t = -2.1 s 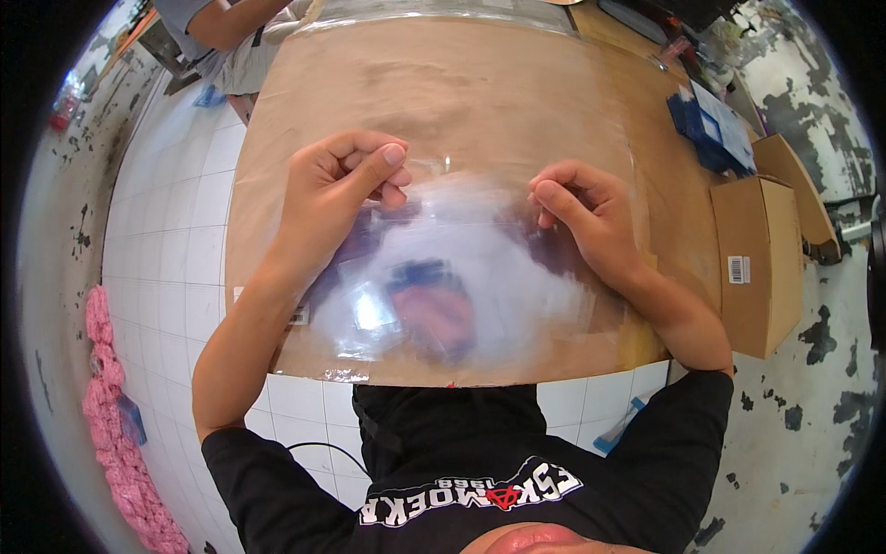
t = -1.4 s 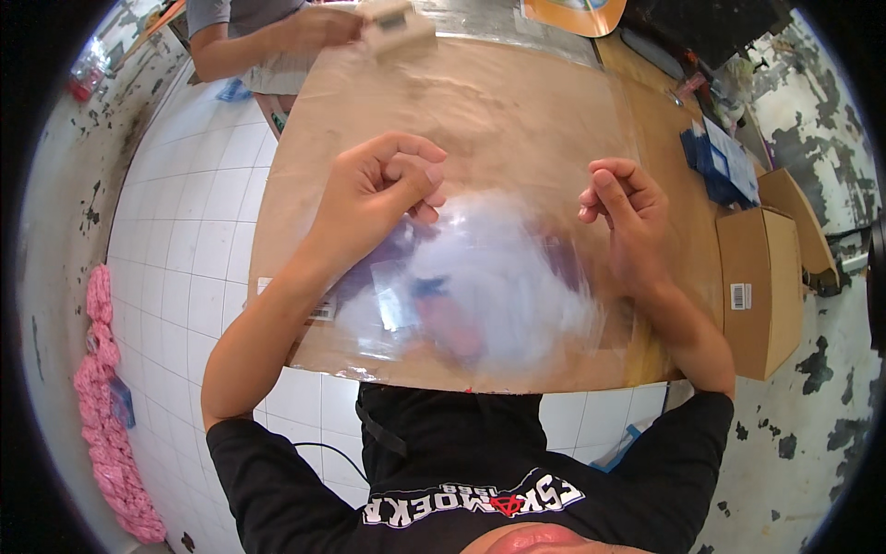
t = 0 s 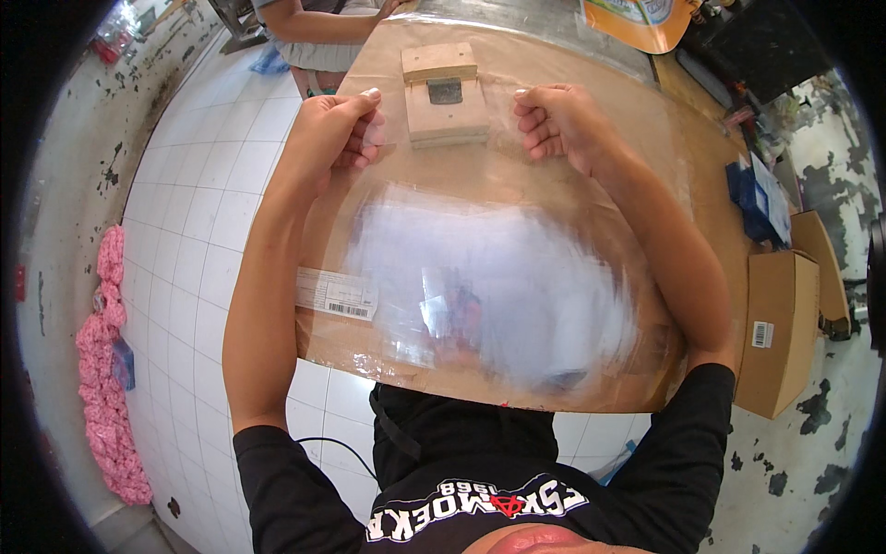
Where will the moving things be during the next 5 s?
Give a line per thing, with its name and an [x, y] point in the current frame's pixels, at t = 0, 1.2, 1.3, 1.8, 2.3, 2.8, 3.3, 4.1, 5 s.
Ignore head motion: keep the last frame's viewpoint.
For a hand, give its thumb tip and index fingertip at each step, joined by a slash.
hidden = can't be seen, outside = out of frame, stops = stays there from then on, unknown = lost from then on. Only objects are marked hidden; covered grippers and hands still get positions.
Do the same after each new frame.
clear plastic sleeve: hidden hidden hidden hidden hidden hidden hidden [559, 255] [574, 229]
left hand: [379, 90]/[376, 122] [369, 96]/[371, 118] [369, 96]/[371, 118] [369, 94]/[369, 117] [366, 96]/[368, 116] [337, 72]/[341, 89] [525, 269]/[519, 211] [545, 247]/[539, 229] [534, 192]/[527, 176]
right hand: [521, 95]/[523, 115] [525, 95]/[523, 111] [526, 94]/[522, 110] [526, 90]/[524, 108] [526, 91]/[524, 109] [595, 52]/[586, 63] [565, 289]/[578, 234] [582, 248]/[582, 220] [649, 202]/[615, 180]

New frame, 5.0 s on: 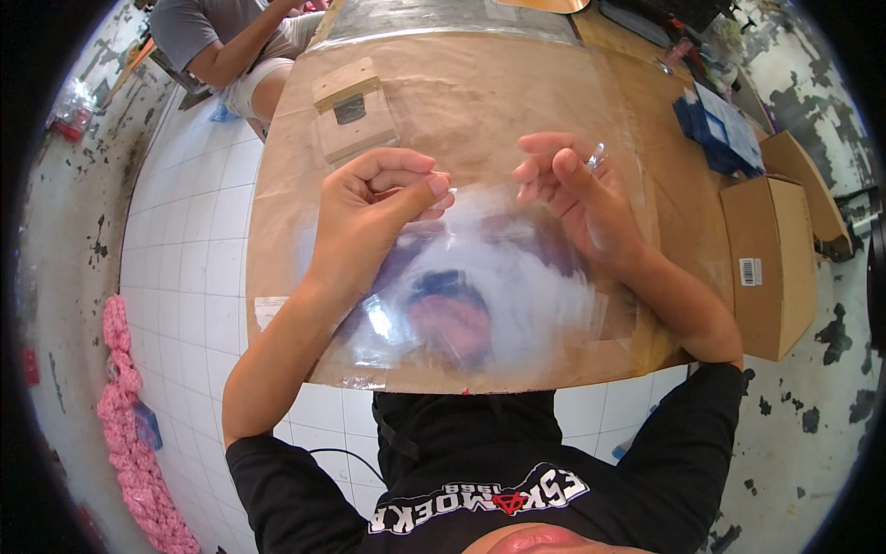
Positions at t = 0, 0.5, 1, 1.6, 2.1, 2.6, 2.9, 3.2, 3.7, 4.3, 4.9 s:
clear plastic sleeve: [487, 205] [480, 210] [480, 190] [477, 191] [480, 194] [473, 170] [470, 180] [476, 200] [475, 199] [451, 171] [475, 197]
left hand: [435, 180]/[431, 166] [440, 182]/[435, 167] [416, 174]/[413, 160] [413, 171]/[409, 158] [403, 172]/[402, 147] [366, 156]/[365, 133] [376, 159]/[374, 135] [407, 178]/[403, 150] [401, 172]/[409, 167] [323, 141]/[337, 130] [391, 167]/[401, 159]
right hand: [559, 157]/[524, 146] [519, 185]/[505, 188] [592, 131]/[540, 120] [535, 157]/[523, 168] [551, 168]/[538, 176] [596, 144]/[574, 164] [561, 163]/[545, 169] [536, 176]/[520, 171] [525, 184]/[519, 186] [551, 167]/[546, 188] [543, 160]/[507, 168]

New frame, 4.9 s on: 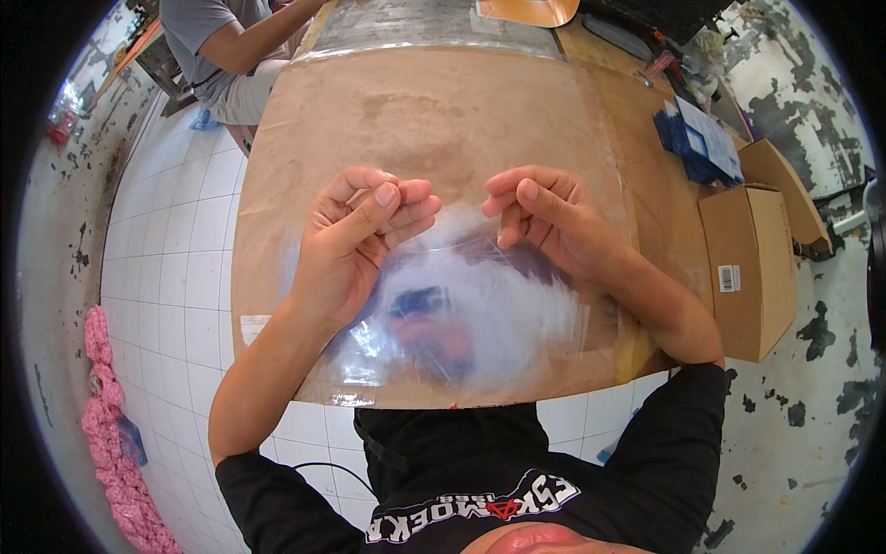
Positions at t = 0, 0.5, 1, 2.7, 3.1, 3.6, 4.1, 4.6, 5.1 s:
clear plastic sleeve: [460, 219] [471, 214] [461, 194] [455, 206] [471, 192] [458, 208] [396, 158] [377, 143] [367, 134]
left hand: [378, 190]/[388, 181] [391, 193]/[398, 185] [338, 168]/[352, 164] [378, 175]/[383, 171] [362, 176]/[367, 168] [374, 194]/[375, 197] [326, 167]/[336, 178] [321, 136]/[317, 166] [311, 122]/[310, 149]
right hand: [526, 181]/[490, 189] [521, 183]/[508, 193] [557, 161]/[547, 180] [525, 181]/[519, 164] [596, 128]/[561, 139] [541, 152]/[526, 160] [445, 98]/[446, 118] [420, 100]/[435, 110] [414, 83]/[424, 97]

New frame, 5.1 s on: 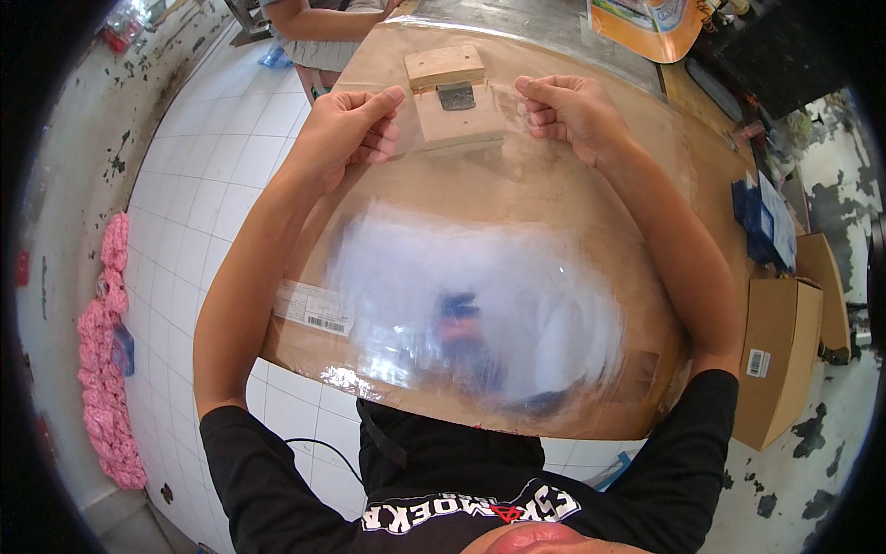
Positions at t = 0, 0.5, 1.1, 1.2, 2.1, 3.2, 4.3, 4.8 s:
left hand: [402, 90]/[393, 118] [389, 94]/[385, 120] [385, 99]/[385, 120] [385, 98]/[383, 119] [382, 100]/[380, 116] [380, 83]/[374, 84] [532, 286]/[541, 263] [540, 271]/[550, 260]
right hand: [521, 80]/[526, 98] [532, 82]/[530, 97] [531, 85]/[528, 97] [532, 84]/[528, 97] [531, 87]/[529, 96] [583, 85]/[579, 88] [585, 294]/[597, 255] [588, 306]/[596, 280]

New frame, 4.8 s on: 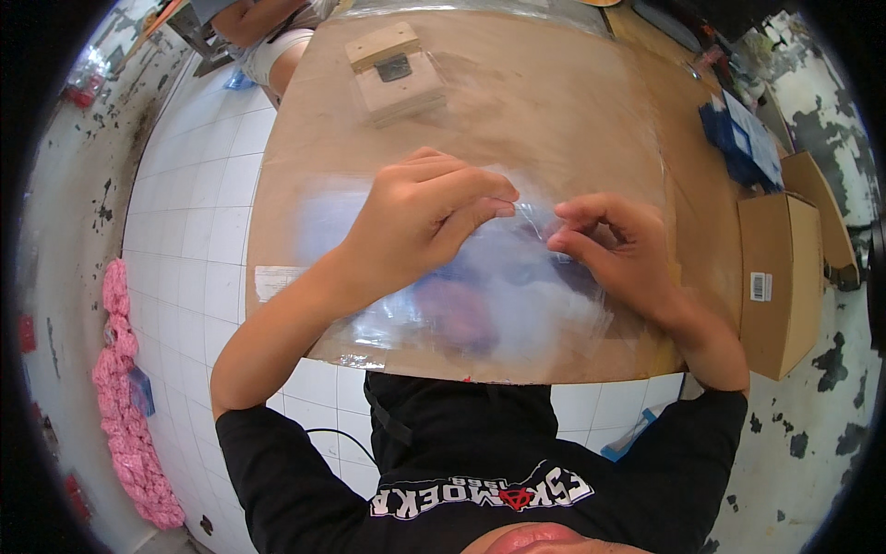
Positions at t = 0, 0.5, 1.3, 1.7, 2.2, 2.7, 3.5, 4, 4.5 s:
clear plastic sleeve: [533, 233] [515, 224] [518, 218] [521, 237] [517, 217] [519, 224] [525, 226] stops
left hand: [494, 206]/[501, 192] [478, 188]/[472, 188] [461, 170]/[453, 187] [474, 208]/[471, 209] [471, 200]/[466, 207] [475, 192]/[466, 209] [479, 193]/[476, 201] stops
right hand: [557, 238]/[560, 210] [567, 224]/[579, 196] [595, 207]/[609, 199] [581, 219]/[598, 202] [575, 212]/[591, 185] [578, 220]/[589, 209] [595, 205]/[583, 186] [587, 207]/[579, 186] [586, 210]/[578, 183]

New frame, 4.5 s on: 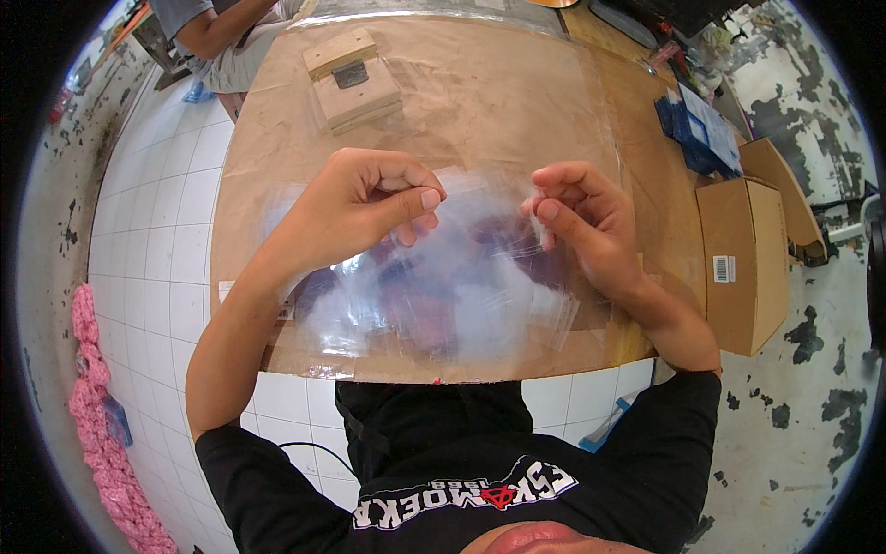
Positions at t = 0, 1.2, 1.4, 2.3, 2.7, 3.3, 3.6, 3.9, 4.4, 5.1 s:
clear plastic sleeve: [485, 224] [486, 240] [480, 237] [474, 228] [483, 234] [478, 233] [479, 245] [476, 245] [474, 240] [479, 256]
left hand: [437, 198]/[435, 205] [431, 190]/[434, 194] [429, 194]/[439, 191] [429, 196]/[445, 185] [436, 194]/[438, 204] [436, 204]/[434, 213] [442, 219]/[430, 229] [441, 217]/[431, 224] [441, 220]/[443, 215] [450, 212]/[439, 226]
right hand: [544, 206]/[535, 180] [584, 217]/[590, 203] [542, 214]/[548, 203] [534, 215]/[540, 208] [552, 227]/[560, 218] [536, 227]/[542, 211] [527, 229]/[534, 223] [527, 232]/[533, 229] [523, 230]/[531, 225] [530, 243]/[540, 241]

